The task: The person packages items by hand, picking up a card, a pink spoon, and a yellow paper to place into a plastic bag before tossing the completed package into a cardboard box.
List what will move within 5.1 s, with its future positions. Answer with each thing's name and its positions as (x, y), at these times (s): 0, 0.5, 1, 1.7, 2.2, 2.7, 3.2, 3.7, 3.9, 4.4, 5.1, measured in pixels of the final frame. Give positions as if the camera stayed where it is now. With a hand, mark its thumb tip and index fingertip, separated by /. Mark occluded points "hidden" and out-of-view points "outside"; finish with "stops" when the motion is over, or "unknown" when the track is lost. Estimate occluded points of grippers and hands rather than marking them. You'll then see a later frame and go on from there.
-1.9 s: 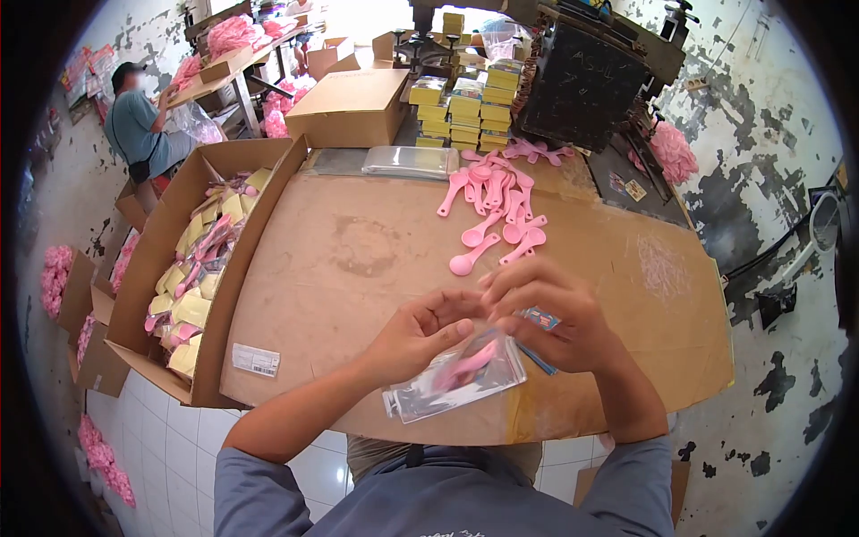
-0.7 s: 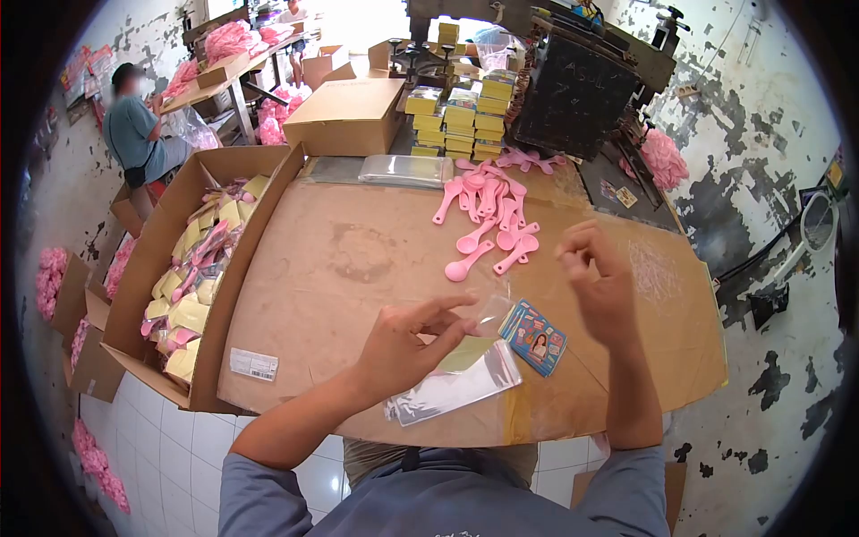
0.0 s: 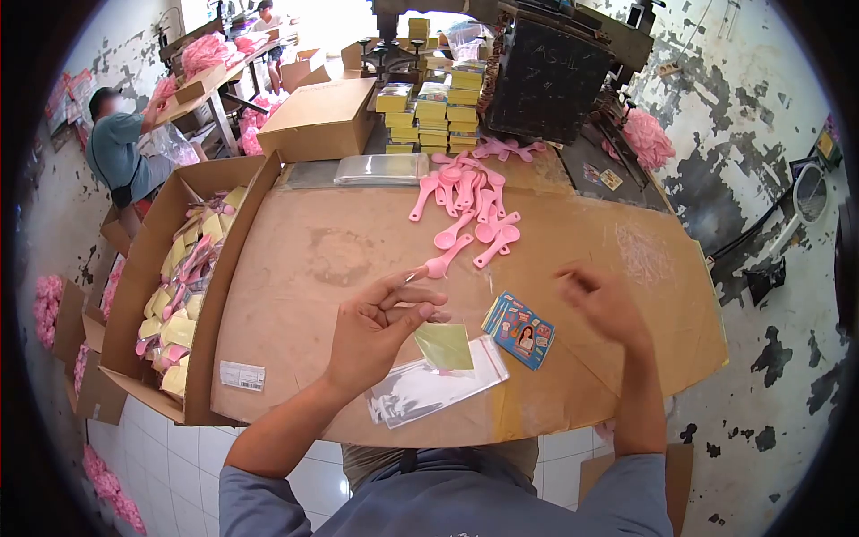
clear packet with pink spoon and card: (440, 336) (449, 326) (456, 335) (462, 340) (453, 320) (192, 235) hidden hidden hidden hidden hidden
blue picture card with yellow back: (523, 333) (523, 333) (523, 333) (523, 333) (523, 333) (520, 333) (529, 316) (491, 351) (500, 315) (479, 329) (439, 331)
clear plastic bag: hidden hidden hidden hidden hidden (433, 380) (445, 368) (437, 340) (436, 342) (444, 358) (423, 355)
left hand: (428, 310)/(427, 269) (417, 298)/(411, 258) (435, 313)/(443, 302) (434, 315)/(444, 302) (438, 311)/(443, 284) (402, 287)/(404, 272) (446, 349)/(443, 333) (423, 313)/(424, 294) (439, 320)/(436, 300) (456, 349)/(460, 317) (438, 320)/(441, 304)
right hand: (564, 292)/(560, 274) (465, 338)/(454, 299) (480, 312)/(474, 301) (486, 313)/(477, 307) (477, 331)/(465, 301) (528, 325)/(524, 301) (533, 304)/(530, 295) (491, 345)/(485, 336) (502, 311)/(499, 301) (480, 339)/(475, 314) (496, 264)/(484, 251)

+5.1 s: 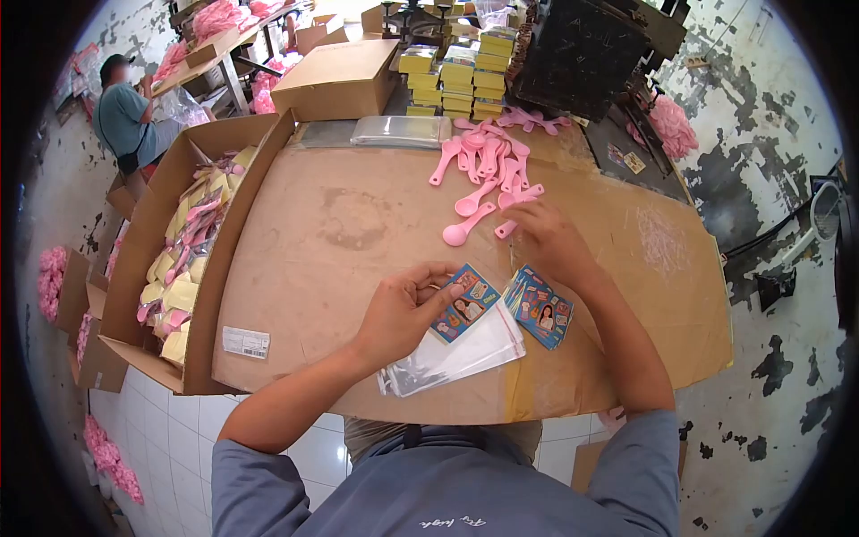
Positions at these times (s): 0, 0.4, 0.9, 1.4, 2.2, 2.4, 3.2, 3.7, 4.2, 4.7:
blue picture card with yellow back: (463, 303) (469, 306) (468, 323) (458, 340) (440, 356) (448, 352) (480, 334) (469, 353) (462, 363) (464, 337)
clear plastic bag: (443, 328) (448, 326) (454, 337) (445, 348) (441, 352) (485, 329) (478, 328) (466, 347) (464, 355) (461, 336)
pink plastic spoon: (510, 226) (520, 240) (509, 258) (498, 271) (443, 351) (496, 324) (475, 360) (452, 375) (445, 382) (452, 363)
left hand: (458, 290)/(462, 274) (463, 293)/(468, 283) (469, 298)/(474, 288) (468, 300)/(474, 286) (471, 310)/(486, 299) (469, 307)/(484, 273) (476, 309)/(481, 271) (475, 330)/(489, 283) (475, 334)/(480, 286) (461, 307)/(468, 275)
right hand: (520, 236)/(508, 221) (529, 216)/(526, 205) (527, 236)/(532, 209) (517, 256)/(529, 226) (485, 309)/(481, 305) (522, 296)/(524, 294) (513, 267)/(519, 252) (545, 237)/(547, 220) (496, 293)/(489, 282) (699, 260)/(696, 250)

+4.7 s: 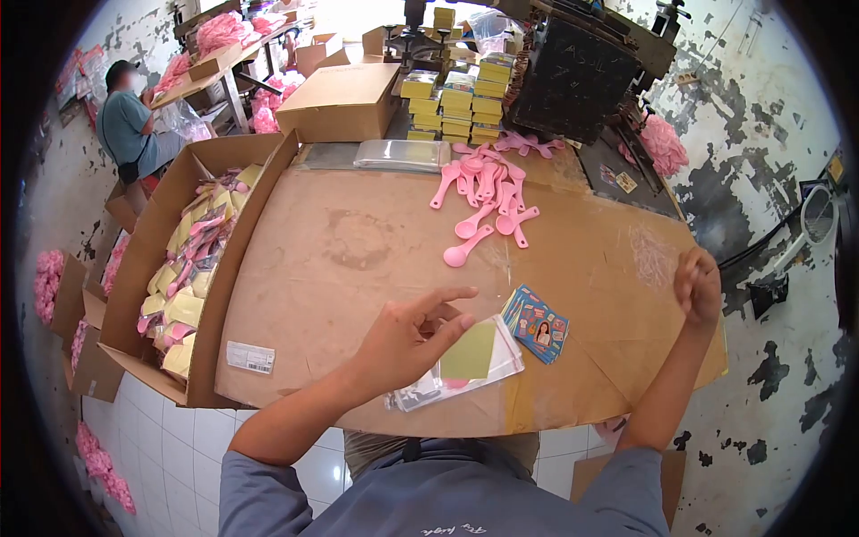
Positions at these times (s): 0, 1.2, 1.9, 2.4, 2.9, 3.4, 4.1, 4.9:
blue picture card with yellow back: (467, 352) (478, 343) (481, 345) (480, 346) (481, 347) (479, 350) (479, 348) (485, 342)
clear plastic bag: (466, 349) (475, 340) (478, 341) (479, 342) (481, 343) (480, 345) (480, 345) (485, 339)
pink plastic spoon: (456, 376) (461, 324) (466, 319) hidden hidden hidden hidden hidden
left hand: (464, 324)/(470, 293) (468, 323)/(473, 296) (468, 315)/(474, 309) (467, 316)/(475, 314) (468, 317)/(475, 314) (466, 315)/(477, 317) (465, 312)/(475, 312) (463, 308)/(473, 298)
right hand: (688, 273)/(685, 264) (620, 268)/(616, 258) (621, 202)/(592, 206) (628, 228)/(610, 242) (669, 243)/(658, 249) (694, 244)/(689, 245) (671, 243)/(673, 233) (501, 310)/(492, 303)

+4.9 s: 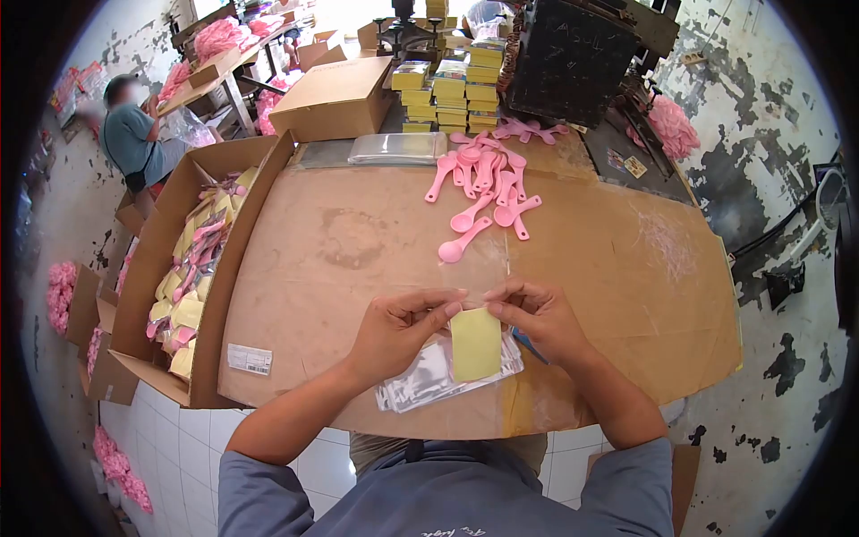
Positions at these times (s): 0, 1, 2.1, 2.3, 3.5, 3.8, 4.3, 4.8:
blue picture card with yellow back: (528, 345) (528, 345) (540, 326) (541, 323) (504, 319) (486, 334) (449, 329) (439, 335)
clear plastic bag: hidden hidden (452, 364) (451, 361) (449, 346) (451, 354) (435, 346) (421, 353)
left hand: (451, 308)/(463, 297) (454, 314)/(465, 304) (457, 342)/(454, 313) (457, 347)/(454, 324) (461, 329)/(462, 296) (465, 341)/(470, 305) (453, 324)/(459, 295) (449, 314)/(454, 294)
right hand: (494, 309)/(484, 301) (500, 311)/(490, 301) (548, 324)/(546, 300) (550, 318)/(549, 303) (515, 310)/(505, 292) (495, 321)/(482, 296) (482, 317)/(477, 306) (532, 229)/(526, 217)

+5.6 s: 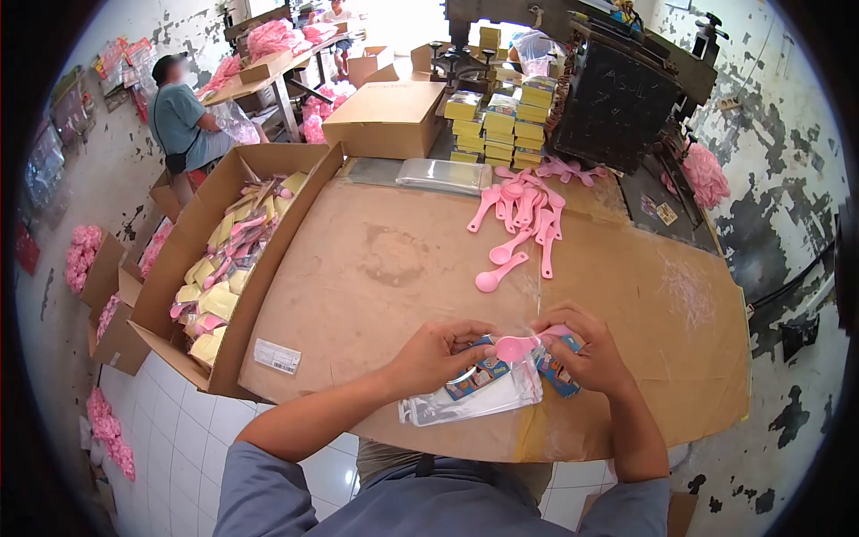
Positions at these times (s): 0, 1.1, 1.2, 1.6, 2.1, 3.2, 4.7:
blue picture card with yellow back: (476, 373) (488, 377) (492, 387) (482, 377) (490, 380) (480, 379) (482, 370)
clear plastic bag: (466, 379) (482, 375) (487, 382) (479, 374) (482, 376) (478, 371) (484, 366)
pink plastic spoon: (529, 344) (495, 361) (490, 366) (486, 355) (482, 357) (467, 357) hidden
left hand: (491, 350)/(500, 334) (500, 379)/(513, 343) (496, 369)/(508, 340) (484, 351)/(499, 331) (486, 350)/(497, 318) (489, 358)/(499, 301) (473, 335)/(479, 289)
right hand: (548, 342)/(537, 323) (524, 355)/(524, 344) (512, 357)/(510, 346) (507, 345)/(503, 329) (503, 340)/(497, 328) (512, 314)/(507, 293) (705, 303)/(701, 293)

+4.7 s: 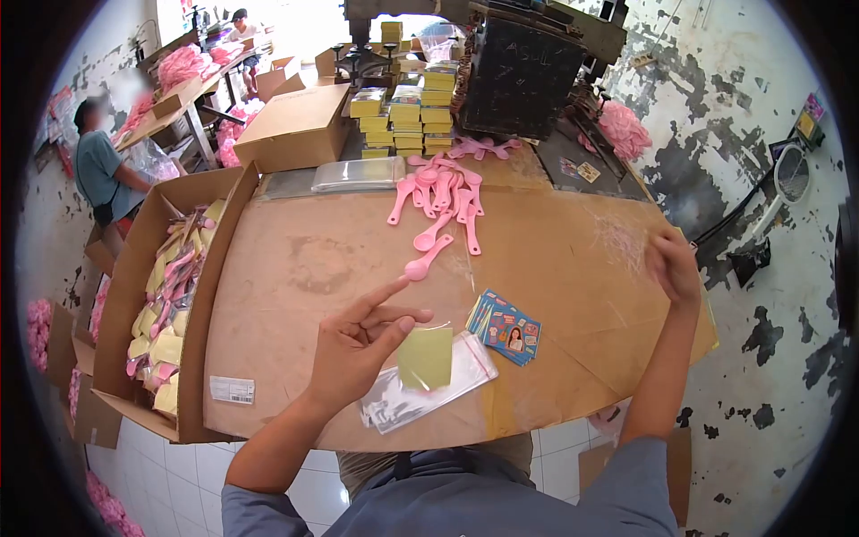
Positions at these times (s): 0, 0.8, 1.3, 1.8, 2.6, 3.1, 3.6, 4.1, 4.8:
blue picture card with yellow back: (425, 357) (442, 338) (449, 345) (449, 346) (202, 204) hidden hidden hidden hidden
clear plastic bag: (425, 352) (441, 338) (449, 343) (449, 346) (206, 197) hidden hidden hidden hidden
pink plastic spoon: hidden (425, 322) hidden hidden (218, 173) hidden hidden hidden hidden
left hand: (408, 324)/(404, 278) (417, 317)/(423, 299) (419, 322)/(428, 312) (418, 323)/(427, 312) (271, 249)/(274, 228) (428, 355)/(425, 337) (432, 361)/(427, 345) (428, 359)/(427, 346) (424, 353)/(427, 343)
right hand: (642, 247)/(636, 239) (456, 325)/(445, 303) (472, 313)/(460, 308) (471, 318)/(460, 307) (502, 309)/(496, 284) (514, 329)/(510, 312) (516, 319)/(516, 313) (515, 315)/(516, 309) (514, 308)/(514, 300)

